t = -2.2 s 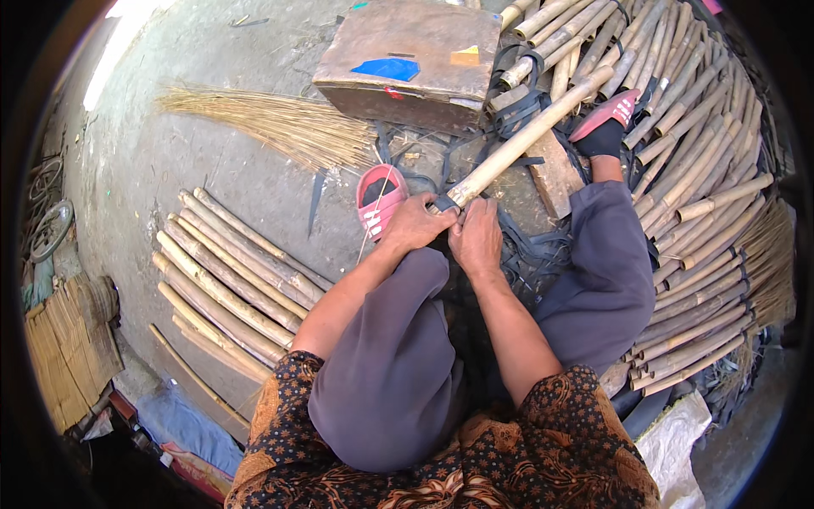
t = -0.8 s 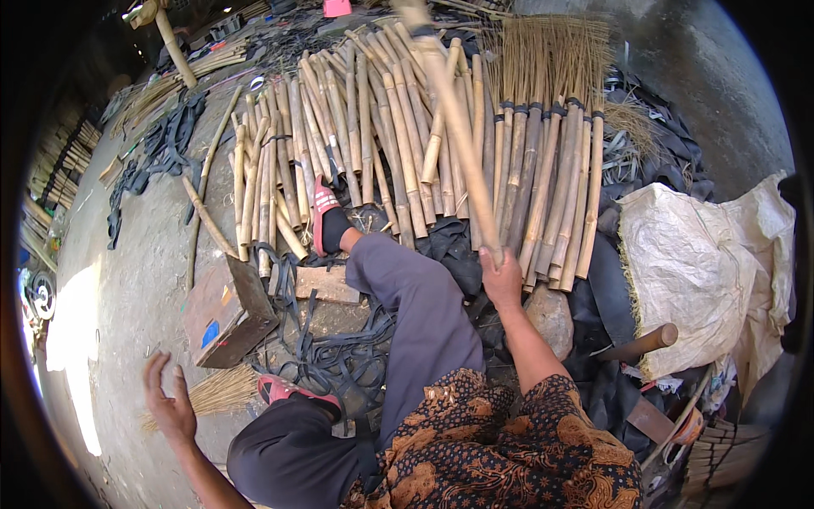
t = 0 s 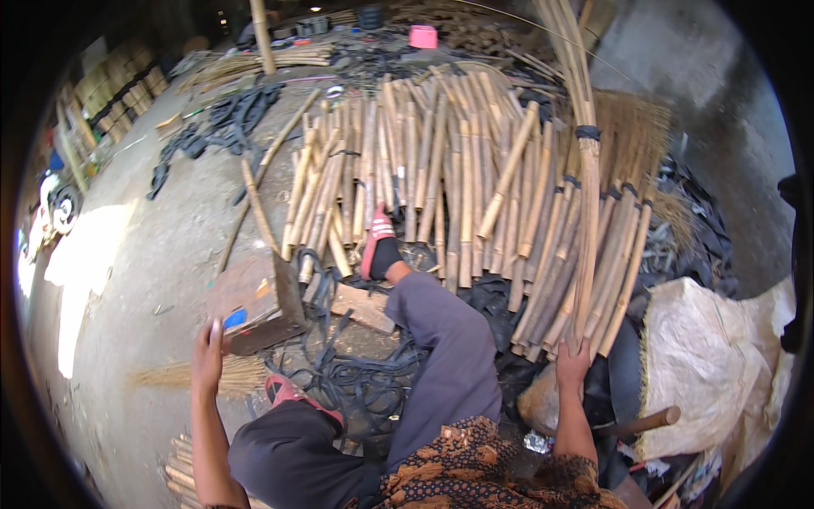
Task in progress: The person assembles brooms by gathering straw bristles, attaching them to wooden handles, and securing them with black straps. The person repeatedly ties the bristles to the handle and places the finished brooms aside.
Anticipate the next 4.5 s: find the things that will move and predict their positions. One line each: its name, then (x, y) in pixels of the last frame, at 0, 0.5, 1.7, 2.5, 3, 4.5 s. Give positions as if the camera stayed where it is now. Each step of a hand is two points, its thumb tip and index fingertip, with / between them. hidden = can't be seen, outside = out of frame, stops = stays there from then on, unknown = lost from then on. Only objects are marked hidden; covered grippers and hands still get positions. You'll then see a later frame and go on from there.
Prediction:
broom with pale bamboo handle and black binding: (589, 178) (366, 253) (538, 181) (580, 244) hidden hidden
left hand: (217, 325)/(225, 325) (122, 204)/(139, 189) (94, 262)/(113, 272) (152, 330)/(167, 332) (260, 398)/(261, 403) (229, 396)/(232, 403)
right hand: (564, 340)/(575, 337) (517, 368)/(527, 354) (536, 347)/(547, 344) (354, 326)/(355, 308) (297, 369)/(295, 367) (293, 366)/(297, 370)

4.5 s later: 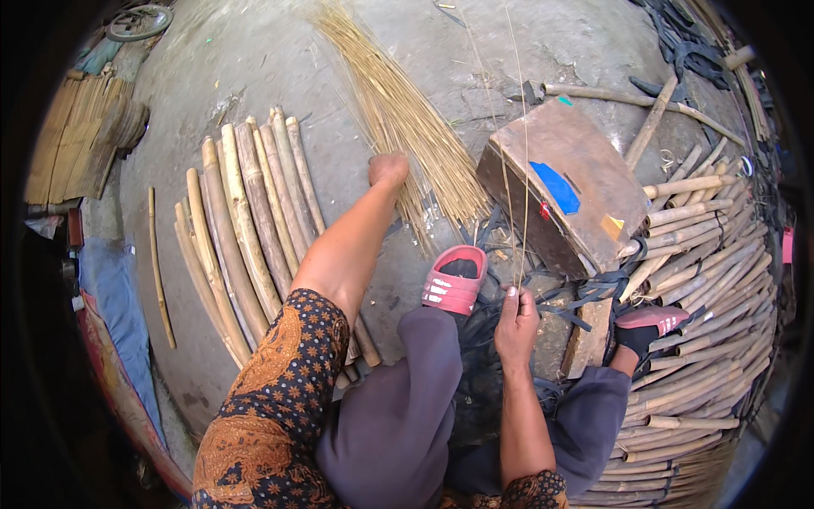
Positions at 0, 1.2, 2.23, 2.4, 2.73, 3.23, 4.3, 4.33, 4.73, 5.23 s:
handful of straw bristles: (394, 140) (423, 196) (531, 52) (709, 172) (707, 120) (588, 45) (565, 207) (564, 212) (547, 215) (588, 206)
greyish bamboo handle: (295, 197) (295, 197) (295, 197) (295, 197) (295, 197) (295, 197) (313, 238) (314, 238) (354, 227) (433, 245)
left hand: (398, 161)/(388, 165) (414, 177)/(440, 194) (628, 77)/(650, 149) unknown
right hand: (512, 290)/(504, 290) (468, 224)/(471, 230) (574, 234)/(579, 219) (652, 151)/(643, 147) (623, 166)/(623, 163) (629, 231)/(627, 202) (525, 350)/(523, 353) (525, 350)/(522, 354) (506, 347)/(504, 343) (527, 334)/(518, 341)

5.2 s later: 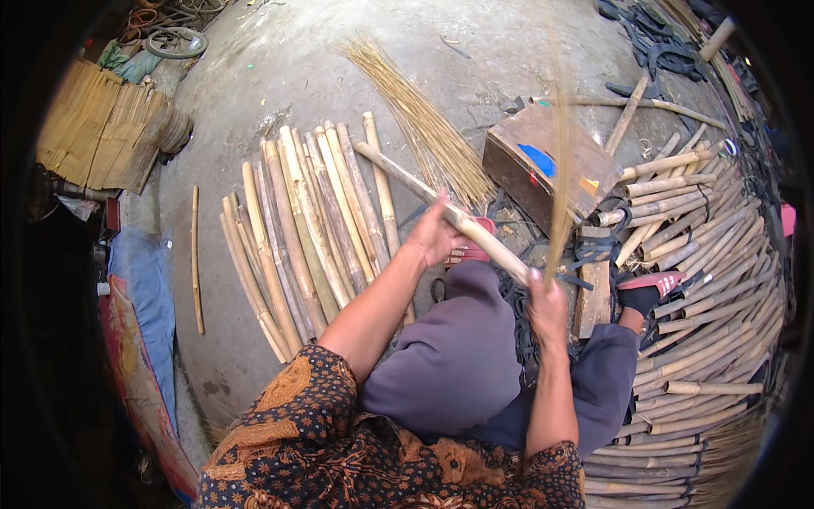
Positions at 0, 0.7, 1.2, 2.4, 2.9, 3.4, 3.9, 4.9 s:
handful of straw bristles: (562, 165) (499, 116) (312, 90) (492, 266) (509, 268) (508, 271) (510, 280) (513, 276)
greyish bamboo handle: (452, 214) (476, 240) (549, 313) (625, 246) (609, 254) stops
left hand: (440, 188)/(460, 206) (368, 154)/(398, 154) (453, 156)/(460, 149) (496, 283)/(488, 263) (506, 288)/(496, 280) (515, 291)/(502, 289) (512, 300)/(503, 293) (505, 292)/(496, 276)
right hand: (532, 272)/(526, 285) (519, 248)/(521, 242) (478, 192)/(483, 175) (506, 258)/(505, 255) (521, 265)/(509, 267) (526, 276)/(512, 275) (528, 260)/(523, 262) (531, 273)/(537, 265)

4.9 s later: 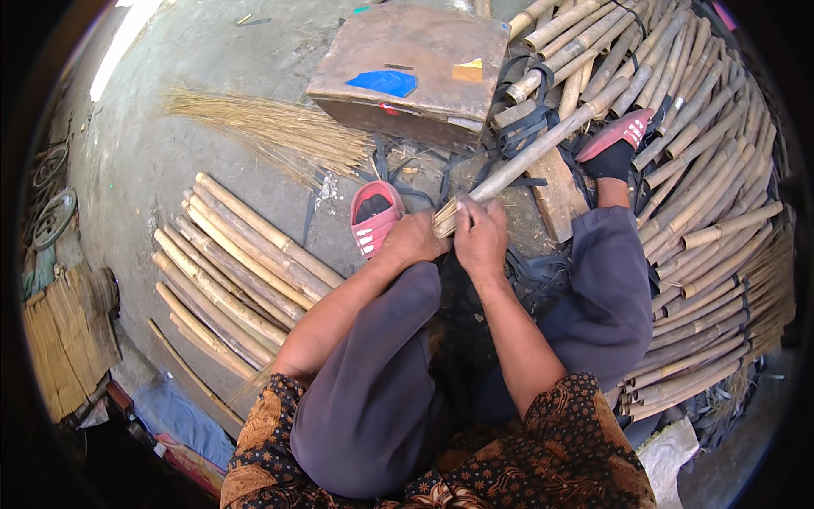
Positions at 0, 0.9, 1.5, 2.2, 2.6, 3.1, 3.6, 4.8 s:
handful of straw bristles: (444, 221) (443, 227) (440, 230) (432, 215) (321, 277) (323, 276) (321, 283) (326, 283)
black rubber strap: hidden hidden hidden hidden hidden (489, 243) (419, 201) (442, 211)
left hand: (446, 241)/(430, 225) (452, 247)/(437, 236) (443, 243)/(427, 231) (430, 230)/(418, 218) (423, 217)/(410, 205) (418, 215)/(411, 209) (420, 214)/(418, 218) (419, 212)/(410, 200)
right hand: (459, 212)/(463, 197) (493, 202)/(447, 203) (460, 233)/(445, 203) (461, 205)/(456, 188) (468, 251)/(473, 243) (505, 264)/(498, 248) (446, 218)/(440, 224) (451, 236)/(438, 241)

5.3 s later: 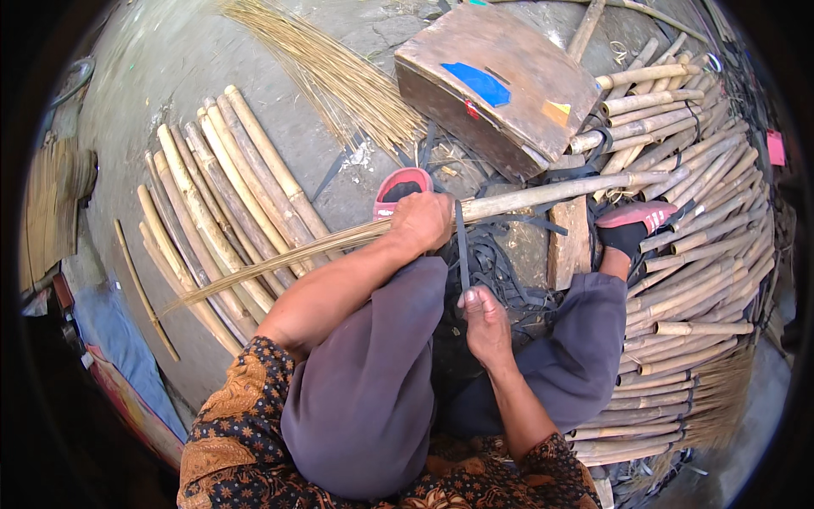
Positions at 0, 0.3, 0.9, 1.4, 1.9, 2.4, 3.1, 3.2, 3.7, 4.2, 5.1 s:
handful of straw bristles: (318, 246) (224, 300) (225, 315) (223, 329) (228, 326) (225, 323) (224, 327) (223, 321) (220, 316) (225, 308) (234, 295)
greyish bamboo handle: (566, 190) (610, 245) (588, 196) (568, 208) (556, 209) (547, 207) (554, 210) (558, 209) (563, 206) (600, 182) (582, 209)
black rubber strap: (462, 248) (468, 264) (465, 211) (487, 279) (488, 283) (488, 278) (481, 270) (478, 268) (479, 263) (467, 264) (460, 216)
left hand: (446, 219)/(440, 212) (462, 301)/(456, 288) (452, 253)/(438, 236) (463, 267)/(459, 239) (465, 258)/(443, 244) (462, 259)/(438, 239) (462, 261)/(451, 238) (455, 267)/(443, 239) (452, 269)/(443, 233) (458, 249)/(448, 235) (460, 261)/(445, 237)
right hand: (467, 291)/(461, 305) (479, 238)/(478, 237) (448, 209)/(456, 214) (539, 308)/(483, 321) (511, 331)/(498, 337) (511, 315)/(492, 320) (500, 304)/(480, 306) (494, 299)/(474, 300) (495, 290)/(474, 290) (481, 332)/(477, 343) (453, 208)/(461, 224)

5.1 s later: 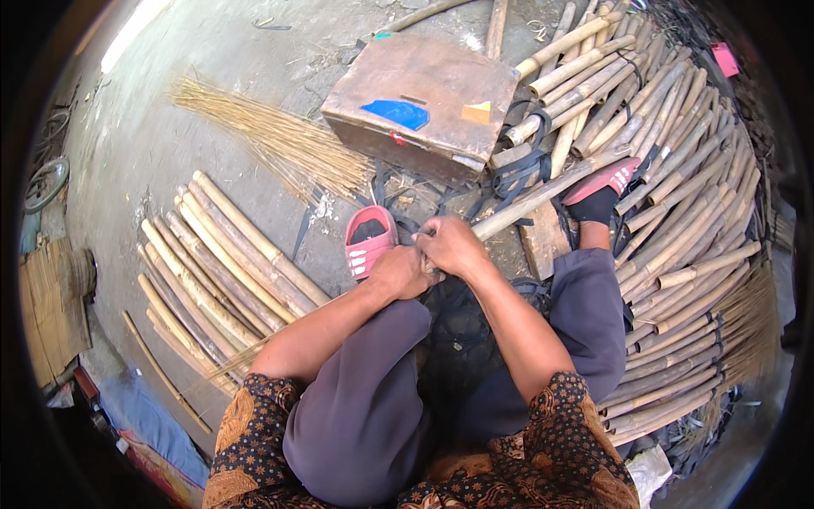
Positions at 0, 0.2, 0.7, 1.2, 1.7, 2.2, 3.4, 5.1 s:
handful of straw bristles: (242, 358) (239, 363) (226, 376) (373, 317) (297, 318) (239, 360) (293, 328) (242, 364)
greyish bamboo handle: (541, 195) (531, 201) (529, 151) (589, 221) (534, 195) (533, 186) (517, 191) (518, 175)
black rubber strap: (422, 238) (433, 264) (441, 280) (453, 281) (422, 258) (440, 280) (432, 261) (429, 266)
left hand: (437, 279)/(420, 262) (432, 276)/(417, 255) (423, 254)/(410, 242) (465, 317)/(444, 308) (429, 269)/(411, 253) (424, 267)/(416, 255) (423, 268)/(409, 252) (418, 264)/(409, 251)
right hand: (412, 233)/(427, 246) (447, 266)/(436, 279) (474, 355)/(472, 359) (449, 227)/(445, 204) (408, 230)/(416, 246) (471, 342)/(470, 354) (446, 275)/(437, 284) (462, 321)/(459, 326)

